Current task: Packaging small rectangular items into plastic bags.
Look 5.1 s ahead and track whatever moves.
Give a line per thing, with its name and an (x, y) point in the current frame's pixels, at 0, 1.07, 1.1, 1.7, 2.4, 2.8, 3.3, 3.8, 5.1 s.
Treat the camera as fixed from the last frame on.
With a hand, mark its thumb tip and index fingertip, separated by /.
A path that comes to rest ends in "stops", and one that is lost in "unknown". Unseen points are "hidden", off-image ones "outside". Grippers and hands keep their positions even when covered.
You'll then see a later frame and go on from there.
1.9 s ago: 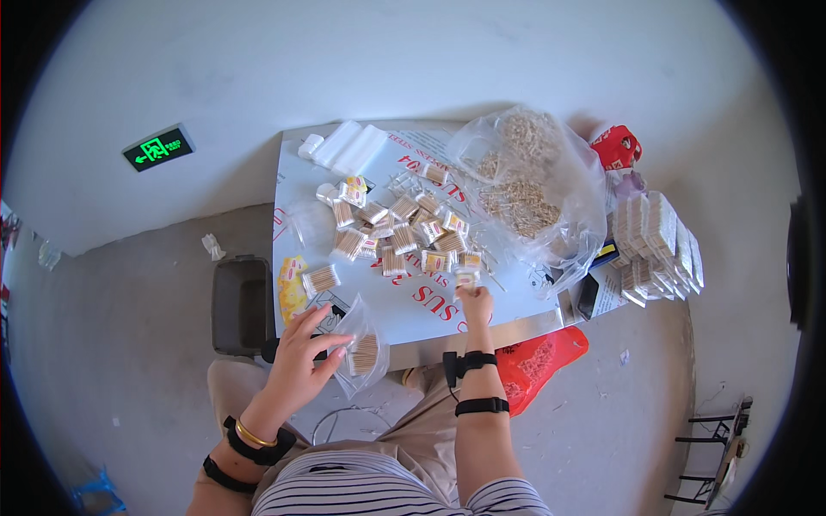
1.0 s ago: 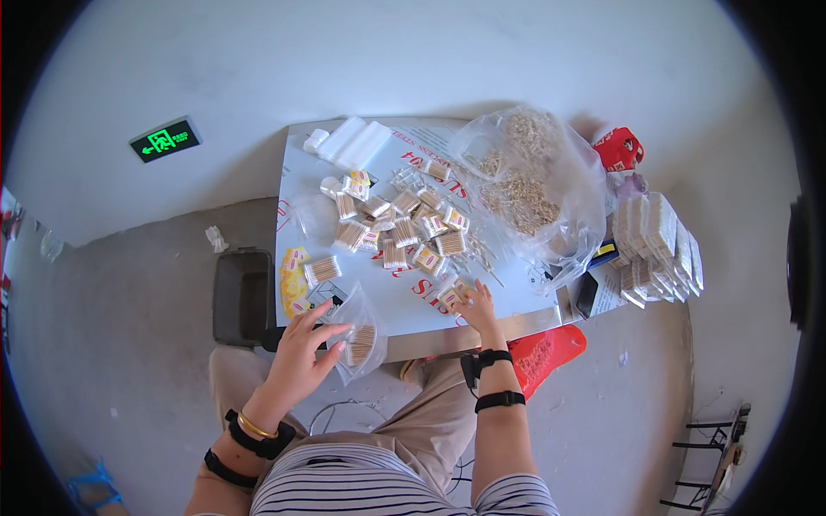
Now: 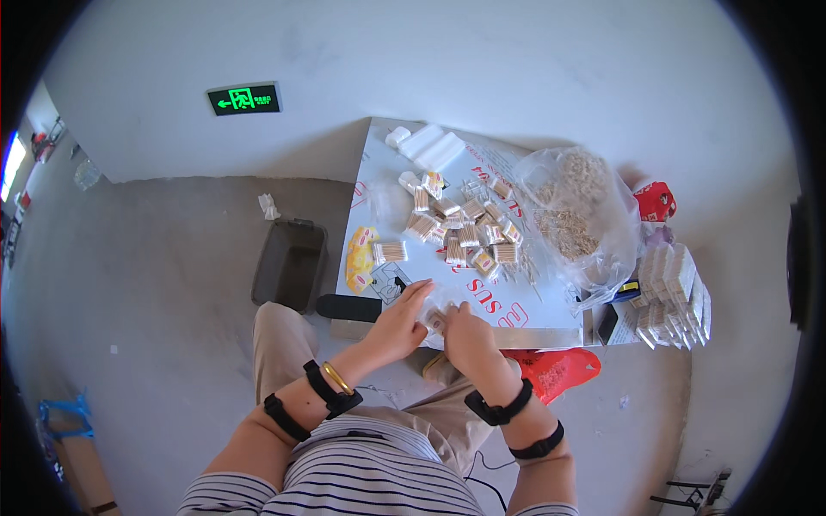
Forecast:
cotton swab pack: (390, 252) (390, 252) (390, 252) (390, 252) (390, 252) (396, 256) (410, 249) (434, 269) hidden
cotton swab pack: (456, 250) (456, 250) (456, 250) (456, 250) (456, 250) (453, 245) (467, 225) (446, 274) hidden
left hand: (419, 328)/(430, 289) (408, 324)/(417, 287) (408, 324)/(418, 287) (411, 336)/(424, 296) (393, 281)/(394, 264) (389, 272)/(393, 246) (407, 250)/(404, 252) (426, 278)/(425, 266) (416, 319)/(429, 285)
right hand: (447, 329)/(450, 317) (412, 319)/(413, 312) (412, 319)/(414, 312) (398, 322)/(400, 317) (448, 286)/(440, 290) (437, 248)/(430, 229) (470, 225)/(465, 225) (454, 286)/(450, 275) (411, 311)/(414, 307)

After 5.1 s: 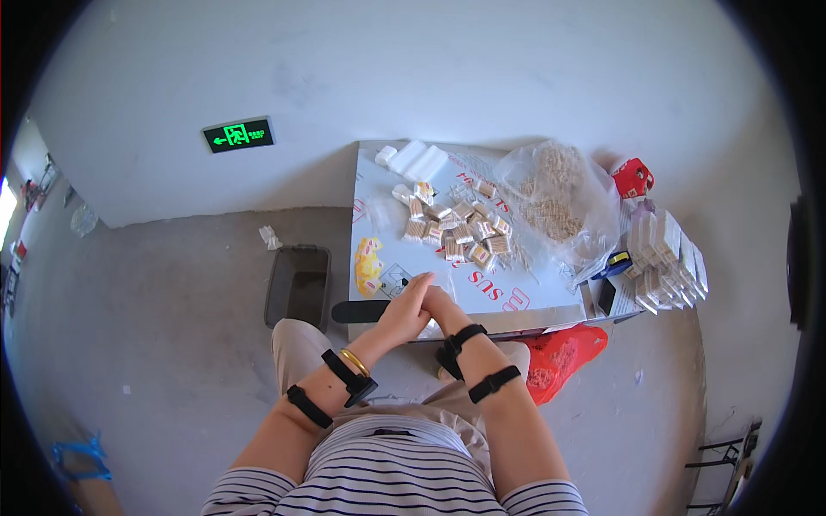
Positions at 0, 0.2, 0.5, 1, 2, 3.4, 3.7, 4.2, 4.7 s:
clear plastic packaging bag: (435, 303) (421, 302) (423, 301) (420, 302) (422, 307) (410, 314) stops
cotton swab pack: (434, 233) (434, 233) (434, 233) (434, 233) (434, 233) (426, 239) (445, 232) (419, 268) (402, 275)
cotton swab pack: hidden hidden hidden hidden hidden hidden (457, 236) (425, 257) (426, 269)
left hand: (419, 308)/(426, 274) (410, 305)/(414, 270) (407, 306)/(412, 271) (405, 309)/(411, 272) (405, 309)/(415, 276) (363, 301)/(367, 282) (365, 293)/(367, 274) (430, 289)/(414, 251) (411, 284)/(406, 264)
right hand: (413, 310)/(415, 307) (414, 319)/(416, 314) (403, 296)/(407, 290) (408, 321)/(413, 314) (399, 314)/(395, 307) (425, 249)/(437, 247) (445, 242)/(457, 242) (436, 267)/(436, 229) (423, 294)/(434, 273)

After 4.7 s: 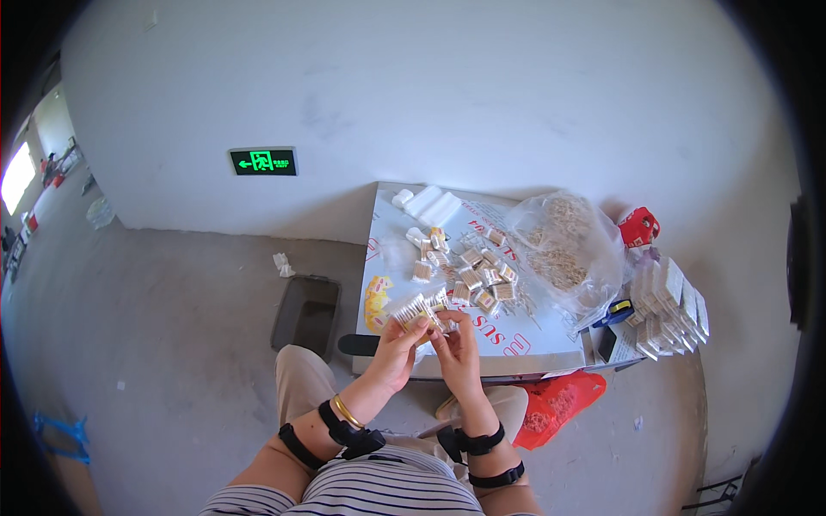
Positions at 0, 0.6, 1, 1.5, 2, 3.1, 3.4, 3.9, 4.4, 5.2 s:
clear plastic packaging bag: (421, 351) (417, 348) (422, 332) (416, 337) (406, 352) (414, 356) (417, 354) (412, 339) (405, 348) (403, 353)
cotton swab pack: (416, 313) (431, 334) hidden hidden hidden hidden hidden hidden hidden hidden
left hand: (423, 322)/(420, 303) (403, 342)/(405, 316) (410, 349)/(413, 314) (399, 346)/(400, 312) (382, 326)/(380, 315) (398, 356)/(391, 340) (399, 354)/(393, 339) (402, 346)/(388, 338) (400, 354)/(385, 343) (400, 363)/(388, 349)
right hand: (433, 332)/(445, 314) (438, 337)/(443, 328) (407, 332)/(413, 325) (402, 356)/(405, 338) (409, 350)/(409, 340) (432, 336)/(433, 341) (428, 360)/(427, 362) (409, 346)/(417, 350) (458, 336)/(464, 338) (461, 294)/(473, 278)

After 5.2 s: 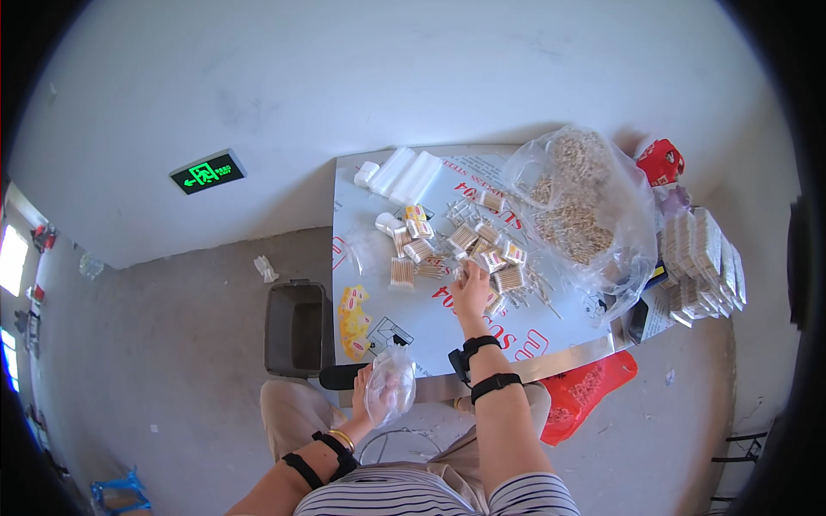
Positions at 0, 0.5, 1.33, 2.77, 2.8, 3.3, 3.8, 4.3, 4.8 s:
clear plastic packaging bag: (390, 384) (361, 429) stops
cotton swab pack: (465, 277) (444, 348) (455, 438) (413, 486) (413, 485) (406, 470) (405, 496) outside outside
cotton swab pack: hidden (426, 311) (368, 441) hidden hidden hidden hidden hidden hidden
left hand: (394, 383)/(380, 366) (358, 352)/(351, 326) (357, 409)/(380, 407) (410, 471)/(406, 464) (409, 469)/(407, 463) (402, 454)/(403, 449) (398, 477)/(391, 474) (406, 501)/(403, 487) (400, 483)/(410, 477)
right hand: (456, 283)/(469, 261) (462, 341)/(436, 315) (473, 416)/(447, 387) (432, 461)/(441, 458) (432, 460)/(440, 457) (429, 445)/(435, 445) (427, 473)/(438, 477) outside/(451, 506) outside/(425, 506)

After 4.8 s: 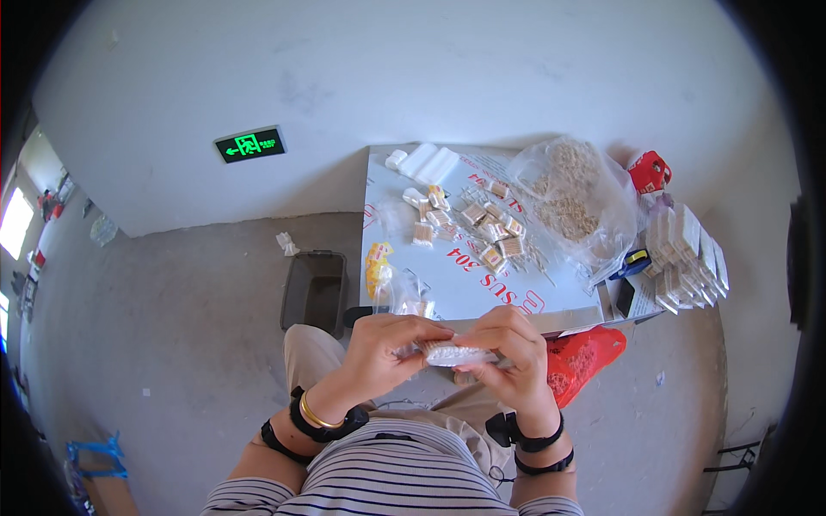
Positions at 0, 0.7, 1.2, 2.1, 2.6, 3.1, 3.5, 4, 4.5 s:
clear plastic packaging bag: (408, 297) (408, 297) (387, 314) (404, 317) (413, 304) (414, 299) (430, 299) (425, 307) (419, 314)
cotton swab pack: (458, 353) (433, 318) (478, 294) (433, 302) hidden hidden hidden hidden hidden
cotton swab pack: hidden (395, 309) (464, 286) (425, 309) hidden hidden hidden hidden hidden
left hand: (432, 354)/(444, 336) (363, 274)/(380, 277) (382, 294)/(384, 289) (412, 316)/(409, 280) (415, 320)/(411, 281) (408, 326)/(407, 286) (413, 326)/(415, 285) (400, 326)/(407, 285) (385, 306)/(391, 280)
right hand: (457, 371)/(463, 342) (441, 329)/(442, 320) (489, 305)/(495, 301) (436, 308)/(444, 299) (424, 310)/(433, 305) (408, 308)/(414, 305) (396, 324)/(399, 324) (488, 266)/(487, 266) (489, 274)/(500, 270)

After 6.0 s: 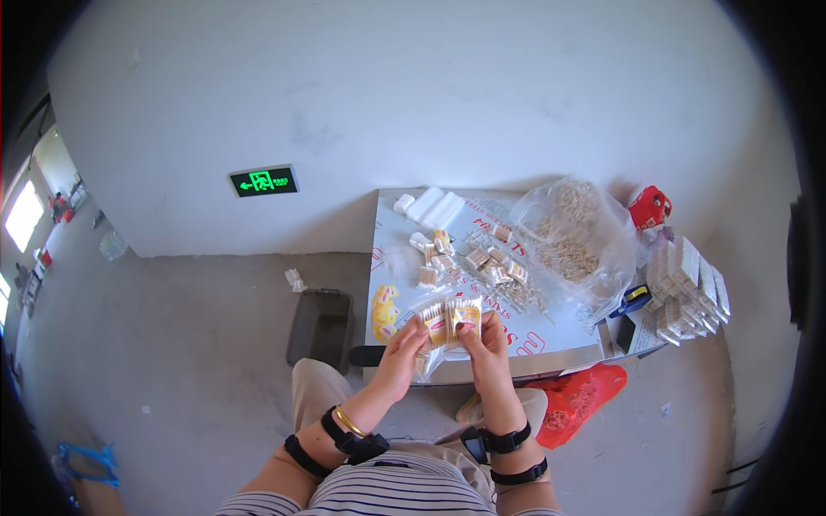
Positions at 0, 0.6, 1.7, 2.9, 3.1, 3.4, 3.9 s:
cotton swab pack: (465, 317) (454, 324) (414, 349) (419, 346) (422, 346) (421, 356) (428, 354)
left hand: (421, 329)/(430, 314) (417, 354)/(414, 332) (402, 364)/(401, 330) (415, 361)/(412, 342) (422, 358)/(419, 336) (414, 345)/(419, 338) (424, 352)/(426, 346)
right hand: (464, 326)/(475, 324) (457, 330)/(470, 328) (412, 355)/(413, 338) (451, 342)/(438, 336) (442, 350)/(441, 336) (442, 346)/(444, 343) (444, 347)/(447, 344)

